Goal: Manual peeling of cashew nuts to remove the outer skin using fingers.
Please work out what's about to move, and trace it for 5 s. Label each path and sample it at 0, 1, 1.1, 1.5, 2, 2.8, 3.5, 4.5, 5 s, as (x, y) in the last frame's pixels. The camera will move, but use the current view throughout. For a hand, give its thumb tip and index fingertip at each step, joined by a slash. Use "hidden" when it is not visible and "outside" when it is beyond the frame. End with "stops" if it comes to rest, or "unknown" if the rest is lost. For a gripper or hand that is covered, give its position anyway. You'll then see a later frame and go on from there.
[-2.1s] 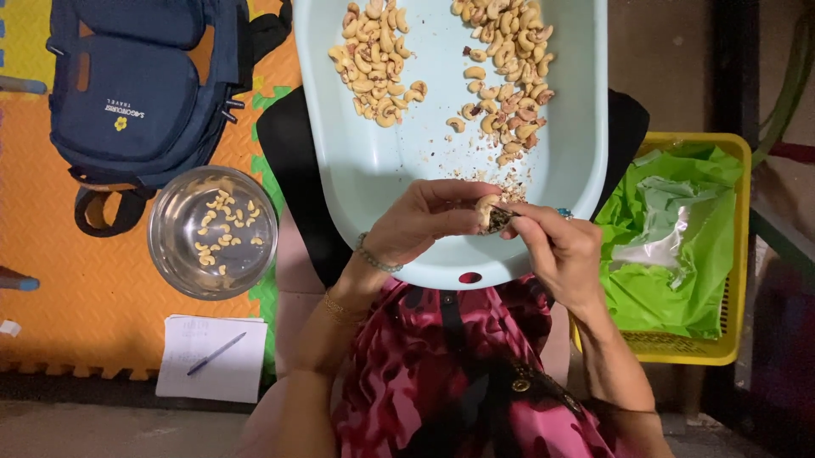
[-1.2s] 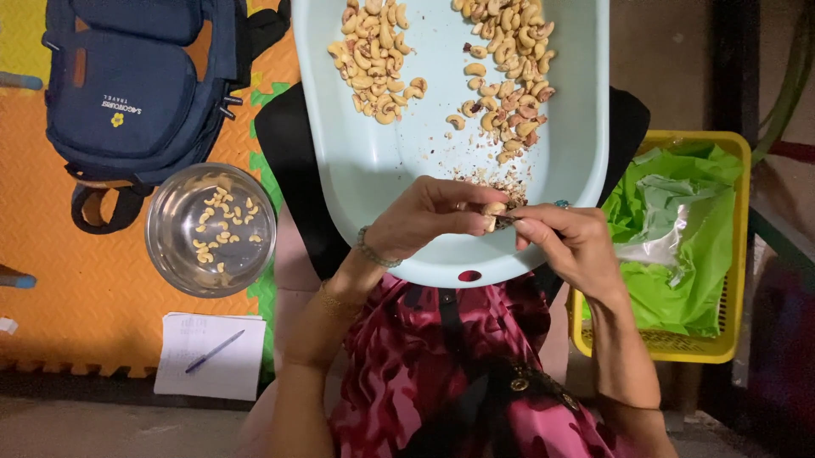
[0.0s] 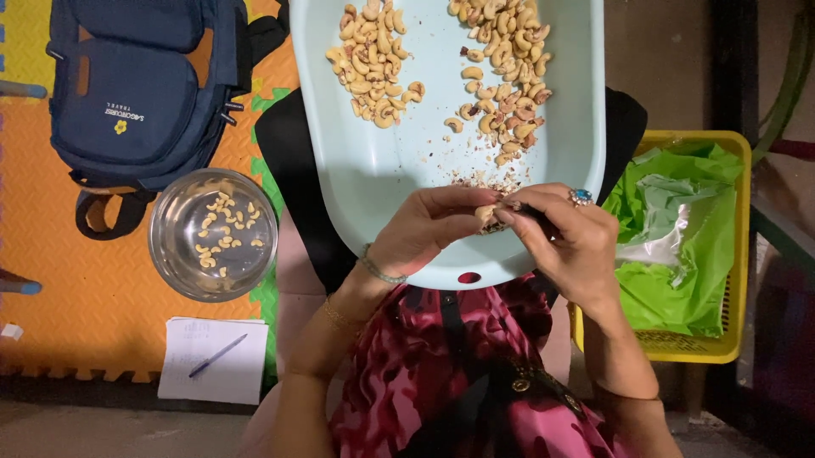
pale cashew nut: (485, 215) (483, 209) (482, 209) (481, 212) (487, 213) (493, 208) (493, 198) (486, 204) (483, 204)
small black-handled peeling knife: (540, 220) (557, 237) (556, 237) (556, 237) (552, 237) (550, 238) (553, 236) (532, 223) (531, 222)
right hand: (505, 210)/(508, 203) (518, 229)/(513, 218) (518, 231)/(513, 220) (512, 225)/(507, 216) (510, 224)/(508, 215) (516, 228)/(506, 216) (515, 224)/(509, 215) (524, 219)/(507, 211) (521, 215)/(502, 212)

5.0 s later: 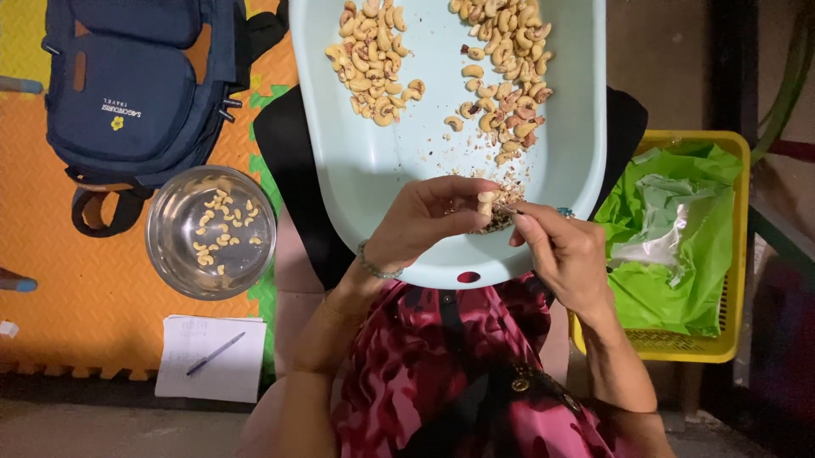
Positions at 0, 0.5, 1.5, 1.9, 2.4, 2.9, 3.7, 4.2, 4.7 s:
small black-handled peeling knife: (535, 221) (536, 222) (551, 234) (552, 238) (552, 235) (552, 235) (548, 234) (542, 221) (537, 222)
right hand: (525, 215)/(505, 211) (530, 215)/(511, 211) (526, 221)/(512, 212) (514, 223)/(507, 214) (508, 214)/(505, 205) (510, 215)/(505, 206) (508, 213)/(503, 206) (521, 211)/(521, 200) (517, 212)/(511, 201)

